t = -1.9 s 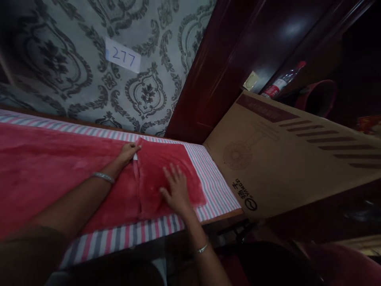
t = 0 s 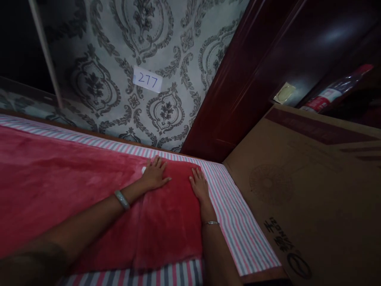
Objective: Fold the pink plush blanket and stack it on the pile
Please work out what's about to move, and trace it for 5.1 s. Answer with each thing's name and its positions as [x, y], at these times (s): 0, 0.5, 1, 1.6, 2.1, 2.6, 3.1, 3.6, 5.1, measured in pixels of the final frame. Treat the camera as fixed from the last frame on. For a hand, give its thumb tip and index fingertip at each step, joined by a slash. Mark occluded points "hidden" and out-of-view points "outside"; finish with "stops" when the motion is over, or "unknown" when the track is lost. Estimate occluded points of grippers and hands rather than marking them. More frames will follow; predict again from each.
pink plush blanket: [95, 199] [97, 192] [102, 199] [54, 203] [36, 216] [37, 216] [48, 203] [63, 203] [97, 201]
left hand: [171, 178]/[167, 163] [170, 180]/[165, 165] [154, 259]/[173, 244] [134, 272]/[155, 252] [76, 273]/[95, 239] [72, 279]/[92, 242] [81, 261]/[103, 237] [114, 259]/[142, 242] [192, 243]/[197, 227]
right hand: [190, 177]/[192, 169] [191, 176]/[193, 168] [197, 205]/[199, 192] [198, 206]/[198, 193] [198, 208]/[198, 195] [198, 209]/[200, 196] [211, 198]/[212, 196] [208, 205]/[208, 207] [199, 172]/[199, 178]

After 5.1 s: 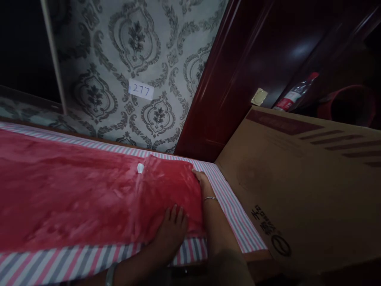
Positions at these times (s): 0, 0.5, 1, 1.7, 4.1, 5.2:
pink plush blanket: [95, 195] [99, 195] [92, 198] [96, 206] [92, 202] [87, 200]
left hand: [182, 230]/[187, 217] [196, 233]/[200, 218] [172, 228]/[182, 219] outside [22, 129]/[13, 137] unknown

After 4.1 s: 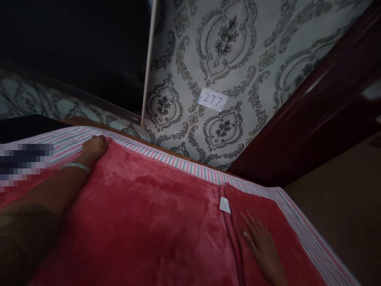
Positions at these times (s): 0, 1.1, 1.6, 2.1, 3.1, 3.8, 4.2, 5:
pink plush blanket: [164, 222] [159, 218] [208, 240] [207, 243] [198, 241] [207, 246] [212, 255] [193, 241]
right hand: [243, 231]/[240, 214] [243, 226]/[240, 209] [244, 225]/[241, 209] [246, 223]/[242, 208] [195, 177]/[195, 175] [209, 184]/[210, 173] [190, 179]/[189, 166] [163, 159]/[164, 161]

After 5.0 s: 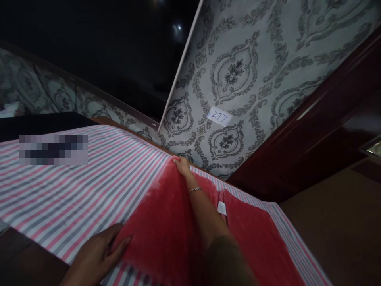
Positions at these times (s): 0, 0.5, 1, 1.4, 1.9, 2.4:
pink plush blanket: [193, 230] [198, 234] [201, 241] [199, 232] [198, 226] [200, 229]
left hand: [130, 234]/[126, 238] [129, 230]/[121, 228] [163, 247]/[171, 215] [164, 246]/[169, 213] [208, 285]/[217, 255] outside/[235, 279]
right hand: [172, 160]/[173, 162] [173, 162]/[176, 156] [185, 190]/[188, 178] [194, 196]/[193, 185] [287, 280]/[285, 260] outside/[280, 274]

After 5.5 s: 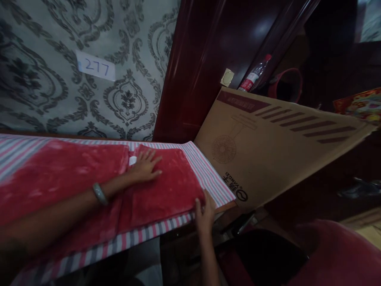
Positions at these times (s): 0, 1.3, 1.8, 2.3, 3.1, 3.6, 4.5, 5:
pink plush blanket: [110, 191] [71, 190] [47, 189] [45, 202] [58, 198] [55, 201] [48, 202] [60, 203]
right hand: [196, 200]/[199, 190] outside outside [63, 238]/[47, 221] [121, 234]/[117, 202] [123, 238]/[109, 209] [69, 237]/[57, 213] [53, 247]/[48, 220]

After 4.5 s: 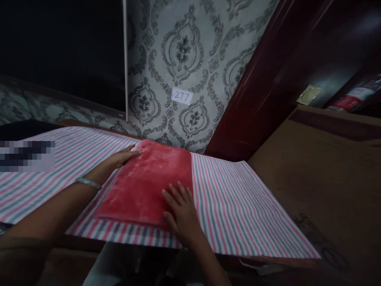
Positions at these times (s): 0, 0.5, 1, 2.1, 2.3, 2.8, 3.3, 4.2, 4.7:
pink plush blanket: [152, 183] [154, 185] [153, 188] [160, 191] stops
left hand: [145, 153]/[135, 146] [152, 150]/[150, 147] [154, 140]/[151, 141] [155, 144]/[153, 149] [155, 144]/[153, 149] [155, 144]/[153, 149] [165, 147]/[168, 148] [166, 154]/[168, 155] [165, 153]/[166, 155]
right hand: [164, 213]/[162, 193] [155, 215]/[155, 195] [164, 175]/[165, 162] [172, 153]/[172, 146] [170, 154]/[169, 151] [176, 151]/[173, 153] [174, 148]/[171, 150] [173, 150]/[171, 153] [181, 152]/[182, 156]

